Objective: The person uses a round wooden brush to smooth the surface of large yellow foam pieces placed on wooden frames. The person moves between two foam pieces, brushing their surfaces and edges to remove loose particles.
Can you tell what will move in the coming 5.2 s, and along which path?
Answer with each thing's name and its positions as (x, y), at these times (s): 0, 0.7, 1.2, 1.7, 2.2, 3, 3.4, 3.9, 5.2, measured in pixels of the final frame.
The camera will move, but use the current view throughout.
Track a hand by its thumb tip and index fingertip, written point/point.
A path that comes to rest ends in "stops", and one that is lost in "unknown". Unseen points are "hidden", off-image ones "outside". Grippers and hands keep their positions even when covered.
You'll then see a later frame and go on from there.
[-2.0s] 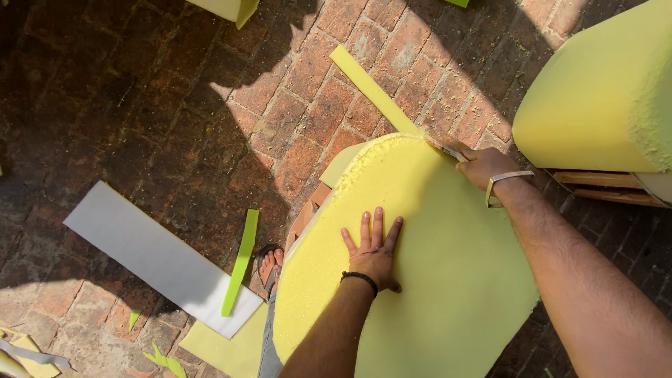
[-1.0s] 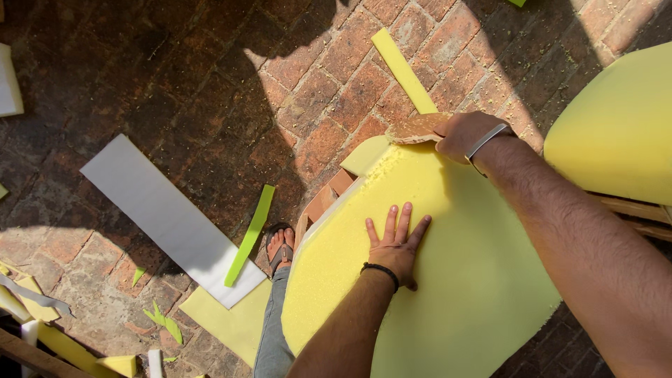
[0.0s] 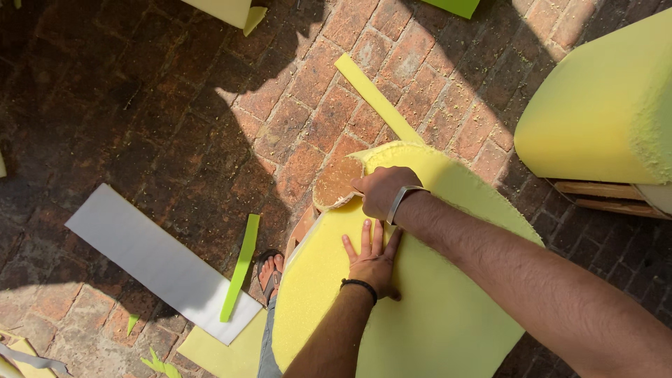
round wooden paddle brush: (340, 182) (377, 143) (448, 159) (338, 181) (465, 166) (464, 170) (340, 178) (528, 233) (505, 302)
left hand: (399, 306)/(398, 227) (393, 305)/(392, 228) (394, 304)/(389, 226) (392, 303)/(389, 226) (391, 302)/(390, 224) (391, 302)/(388, 224) (388, 300)/(385, 226) (393, 302)/(385, 224) (412, 288)/(410, 213)
right hand: (378, 197)/(360, 184) (397, 173)/(393, 156) (458, 180)/(458, 164) (373, 206)/(362, 188) (468, 190)/(476, 175) (471, 192)/(474, 174) (376, 206)/(363, 187) (525, 257)/(536, 242) (484, 331)/(500, 321)

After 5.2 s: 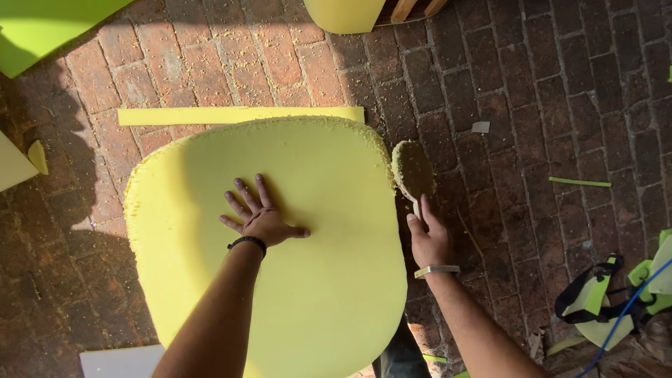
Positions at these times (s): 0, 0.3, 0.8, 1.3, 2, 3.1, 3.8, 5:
round wooden paddle brush: (414, 173) (383, 159) (409, 163) (411, 205) (246, 141) (169, 145) (360, 128) (281, 128)
right hand: (410, 216)/(424, 193) (391, 205)/(398, 179) (407, 205)/(420, 183) (418, 244)/(421, 227) (269, 167)/(267, 142) (197, 147)/(194, 136) (377, 159)/(379, 139) (306, 167)/(302, 140)

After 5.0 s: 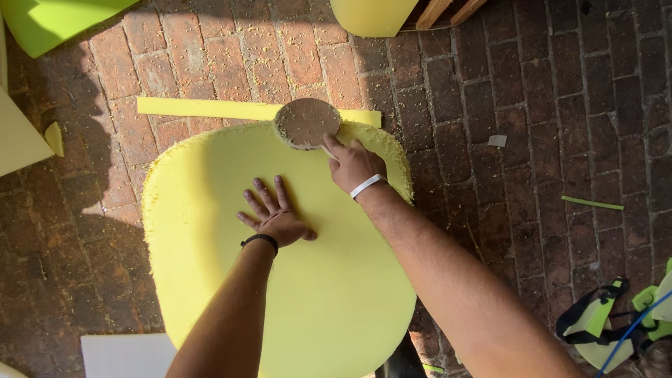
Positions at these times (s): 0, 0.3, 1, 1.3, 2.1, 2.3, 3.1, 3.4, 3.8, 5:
round wooden paddle brush: (309, 124) (421, 191) (393, 134) (285, 108) (163, 179) (202, 111) (169, 142) (305, 98) (418, 164) (541, 234)
left hand: (315, 236)/(273, 180) (316, 232)/(274, 178) (317, 238)/(279, 181) (323, 230)/(289, 167) (326, 226)/(314, 180) (326, 224)/(315, 178) (301, 247)/(295, 189) (300, 246)/(289, 187) (302, 252)/(283, 192) outside/(369, 350)
right hand: (332, 165)/(329, 137) (419, 231)/(431, 209) (388, 166)/(402, 145) (301, 133)/(301, 114) (188, 174)/(184, 171) (232, 104)/(223, 100) (207, 148)/(198, 141) (328, 121)/(325, 100) (420, 207)/(432, 185) (525, 293)/(520, 285)

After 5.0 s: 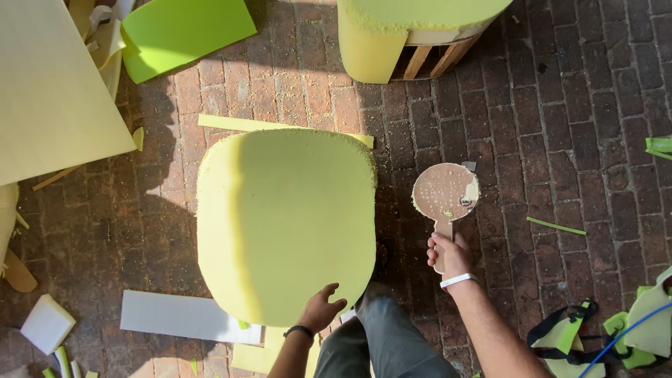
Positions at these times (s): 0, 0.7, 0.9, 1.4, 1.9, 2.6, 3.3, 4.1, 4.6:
round wooden paddle brush: (445, 194) (521, 211) (557, 172) (610, 17) (506, 23) (456, 61) (448, 62) (444, 55) (430, 51)
left hand: (343, 302)/(333, 285) outside/(299, 365) (349, 346)/(331, 335) (478, 248)/(456, 249) (459, 155)/(436, 157) (470, 225)/(458, 229) (473, 184)/(465, 175) (340, 117)/(322, 121) (396, 121)/(386, 117)
right hand: (434, 235)/(434, 232) (509, 257)/(508, 251) (552, 220)/(549, 215) (635, 59)/(633, 58) (545, 41)/(545, 42) (493, 58)/(493, 60) (485, 58)/(481, 60) (481, 55)/(478, 57) (466, 49)/(463, 51)

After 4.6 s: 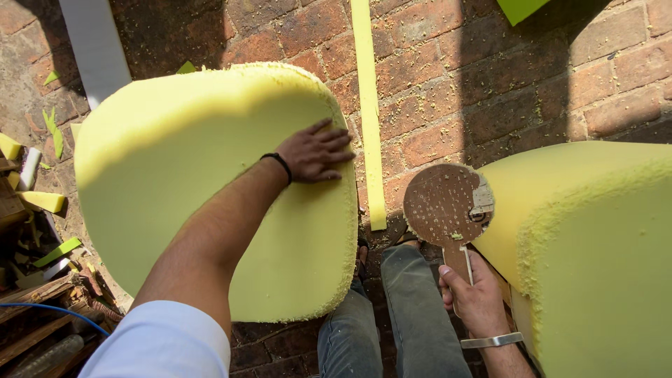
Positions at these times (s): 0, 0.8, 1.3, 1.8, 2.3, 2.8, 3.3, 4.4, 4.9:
round wooden paddle brush: (448, 208) (466, 176) (475, 176) (474, 175) (480, 174) (396, 138) (302, 106) (352, 105) (394, 155)
left hand: (339, 176)/(350, 153) (372, 218)/(361, 212) (335, 134)/(318, 113) (339, 124)/(335, 124) (326, 96)/(322, 100) (326, 167)/(273, 136) (355, 189)/(291, 155) (360, 188)/(294, 154) (362, 187)/(295, 155)
right hand: (443, 268)/(445, 259) (475, 234)/(474, 226) (482, 235)/(482, 228) (484, 233)/(484, 224) (490, 233)/(491, 223) (424, 187)/(424, 158) (344, 135)/(332, 113) (386, 150)/(383, 122) (425, 199)/(421, 170)

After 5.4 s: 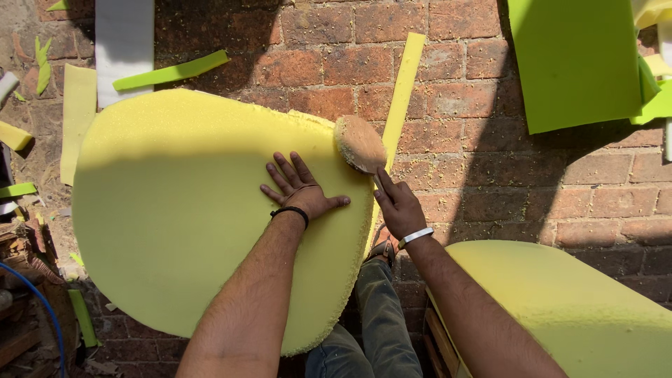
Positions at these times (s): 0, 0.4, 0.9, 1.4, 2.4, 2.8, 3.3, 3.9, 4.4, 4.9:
round wooden paddle brush: (361, 146) (383, 146) (394, 220) (380, 151) (303, 87) (314, 92) (322, 97) (345, 108) (347, 98) (336, 100)
left hand: (348, 203)/(291, 153) (349, 202)/(292, 152) (351, 204)/(296, 151) (335, 231)/(319, 156) unknown
right hand: (376, 195)/(380, 169) (389, 199)/(397, 173) (394, 267)/(404, 242) (386, 194)/(393, 169) (331, 122)/(332, 102) (333, 133)/(334, 110) (340, 135)/(342, 113) (364, 152)/(369, 129) (361, 140)/(368, 115) (363, 139)/(364, 117)

